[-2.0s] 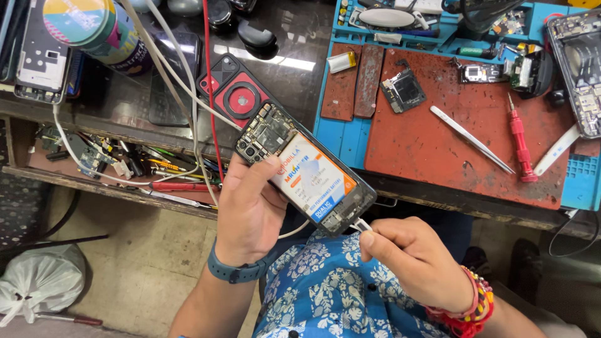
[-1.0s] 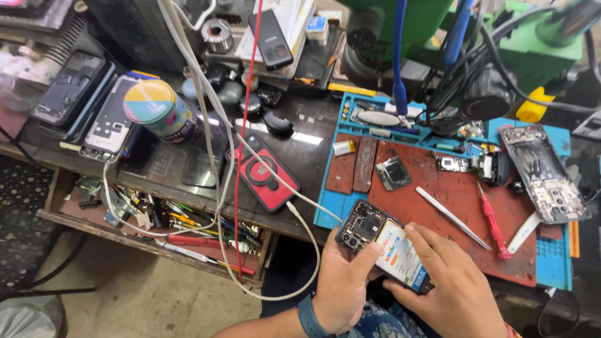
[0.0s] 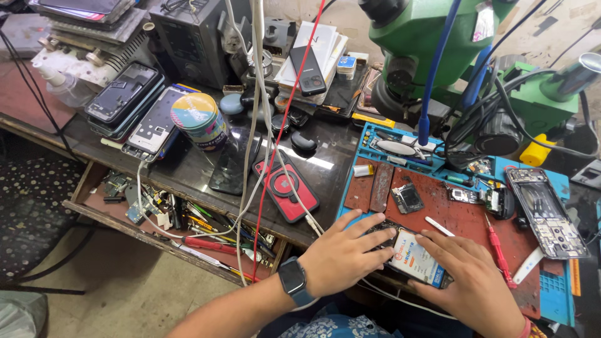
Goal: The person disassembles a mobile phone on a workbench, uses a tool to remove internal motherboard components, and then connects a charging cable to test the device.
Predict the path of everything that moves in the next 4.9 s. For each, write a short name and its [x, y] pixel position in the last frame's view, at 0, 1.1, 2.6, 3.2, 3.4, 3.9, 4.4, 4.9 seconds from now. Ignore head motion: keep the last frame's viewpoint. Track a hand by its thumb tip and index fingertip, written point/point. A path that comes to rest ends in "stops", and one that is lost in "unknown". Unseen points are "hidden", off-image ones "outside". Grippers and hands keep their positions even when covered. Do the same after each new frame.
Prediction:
opened smartphone with exposed battery: [409, 255] [410, 248] [413, 252] [412, 251] [412, 251] [412, 250] [412, 250] [473, 283]
left hand: [379, 265]/[390, 252] [373, 254]/[389, 242] [378, 263]/[389, 250] [377, 259]/[389, 248] [377, 259]/[389, 248] [376, 261]/[388, 249] [377, 263]/[390, 250] [437, 288]/[432, 209]
right hand: [416, 286]/[421, 236] [418, 281]/[421, 234] [420, 285]/[427, 238] [420, 283]/[425, 237] [419, 284]/[425, 237] [418, 283]/[424, 238] [419, 280]/[423, 238] [476, 331]/[456, 279]

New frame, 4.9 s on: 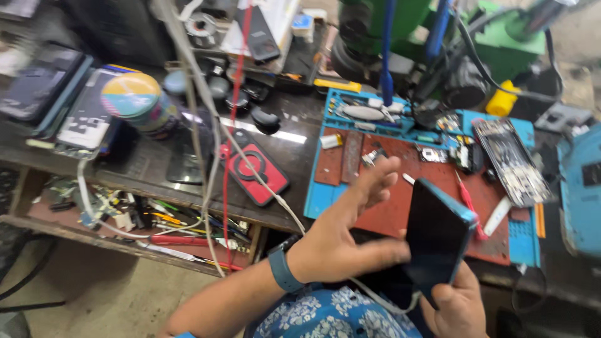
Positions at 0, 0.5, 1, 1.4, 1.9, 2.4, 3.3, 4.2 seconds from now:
opened smartphone with exposed battery: [438, 239] [417, 260] [431, 264] [422, 256] [405, 246] [404, 254] [407, 259] [407, 263]
left hand: [400, 255]/[388, 173] [396, 232]/[412, 224] [405, 232]/[423, 221] [400, 228]/[415, 216] [392, 228]/[401, 216] [394, 246]/[402, 234] [395, 254]/[403, 242] [396, 259]/[405, 245]
right hand: [444, 287]/[422, 237] [458, 317]/[413, 270] [469, 294]/[451, 265] [452, 284]/[436, 251] [420, 271]/[425, 243] [410, 274]/[415, 253] [412, 284]/[415, 258] [409, 287]/[418, 256]

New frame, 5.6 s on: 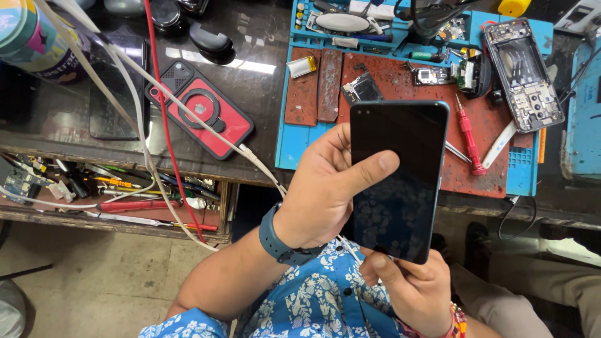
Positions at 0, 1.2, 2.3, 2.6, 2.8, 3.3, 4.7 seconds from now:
opened smartphone with exposed battery: [396, 181] [381, 157] [313, 181] [316, 179] [324, 186] [344, 195] [349, 177]
white charging cable: [244, 155] [248, 157] [239, 155] [241, 156] [241, 160] [234, 156] [227, 141]
left hand: [387, 157]/[390, 134] [339, 122]/[366, 130] [292, 138]/[348, 155] [307, 136]/[365, 139] [310, 125]/[385, 132] [302, 144]/[351, 144] [332, 158]/[342, 143]
right hand: [378, 257]/[366, 255] [434, 248]/[398, 245] [349, 284]/[343, 278] [352, 281]/[346, 280] [359, 270]/[343, 268] [379, 260]/[356, 248] [382, 220]/[369, 204]

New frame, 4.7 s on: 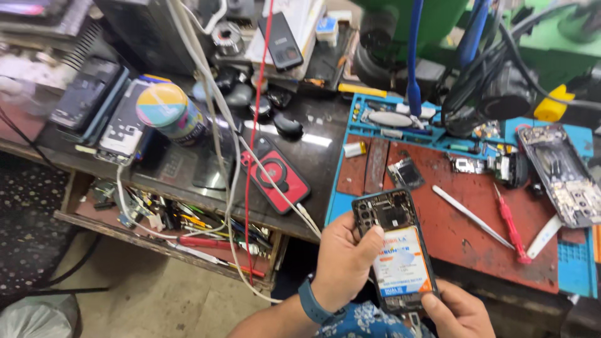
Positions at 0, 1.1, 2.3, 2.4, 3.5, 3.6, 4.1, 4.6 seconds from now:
opened smartphone with exposed battery: [394, 250] [450, 275] [459, 282] [455, 275] [477, 284] [483, 289] [464, 281] [462, 278]
white charging cable: [291, 207] [297, 228] [296, 254] stops
left hand: [381, 229]/[389, 218] [430, 247]/[447, 239] [448, 246]/[461, 254] [447, 241]/[461, 251] [458, 264]/[463, 265] [461, 270]/[464, 271] [454, 250]/[461, 257] [451, 247]/[462, 255]
right hand: [429, 300]/[415, 282] [457, 318]/[390, 325] [513, 279]/[455, 263] [508, 269]/[461, 265] [546, 302]/[502, 290] [554, 312]/[509, 296] [524, 287]/[479, 269] [519, 281]/[474, 270]

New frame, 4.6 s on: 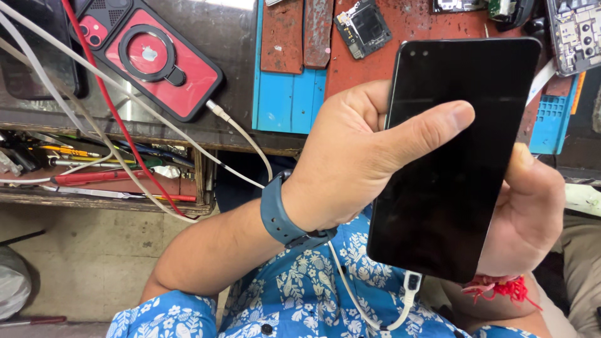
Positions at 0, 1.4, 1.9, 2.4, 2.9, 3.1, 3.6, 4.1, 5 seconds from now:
opened smartphone with exposed battery: [451, 160] [454, 160] [451, 165] [435, 148] [430, 137] [429, 135] [418, 130] [404, 92] [379, 104]
white charging cable: [222, 164] [222, 164] [222, 164] [222, 164] [222, 164] [222, 164] [188, 156] [215, 145] [204, 150]
left hand: [449, 119]/[459, 128] [453, 117]/[457, 126] [455, 121]/[465, 124] [457, 105]/[476, 83] [454, 102]/[479, 66] [450, 95]/[474, 63] [422, 75]/[444, 46] [461, 168]/[408, 33] [442, 146]/outside
right hand: [527, 151]/[465, 143] [532, 158]/[475, 147] [531, 151]/[460, 119] [501, 133]/[446, 101] [492, 119]/[441, 89] [497, 114]/[441, 83] [438, 161]/[371, 147] [387, 162]/[389, 131] [409, 196]/[371, 135]

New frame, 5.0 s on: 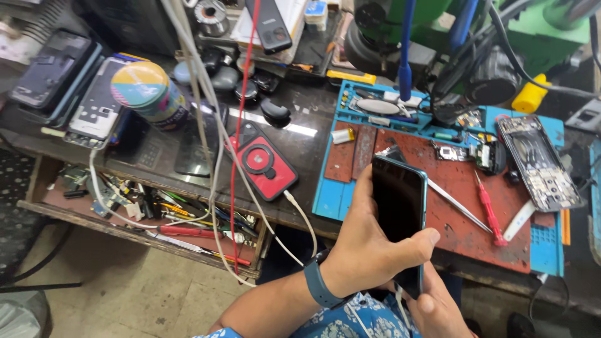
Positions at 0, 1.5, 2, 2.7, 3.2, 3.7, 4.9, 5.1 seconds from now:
left hand: [434, 237]/[400, 164] [428, 230]/[403, 173] [429, 233]/[402, 174] [430, 235]/[400, 173] [429, 237]/[401, 175] [429, 239]/[400, 176] stops
right hand: [426, 294]/[396, 246] [409, 284]/[395, 288] [411, 286]/[397, 290] [411, 286]/[396, 287] [409, 286]/[395, 289] [409, 287]/[394, 290] [411, 290]/[396, 293] [412, 292]/[397, 294]

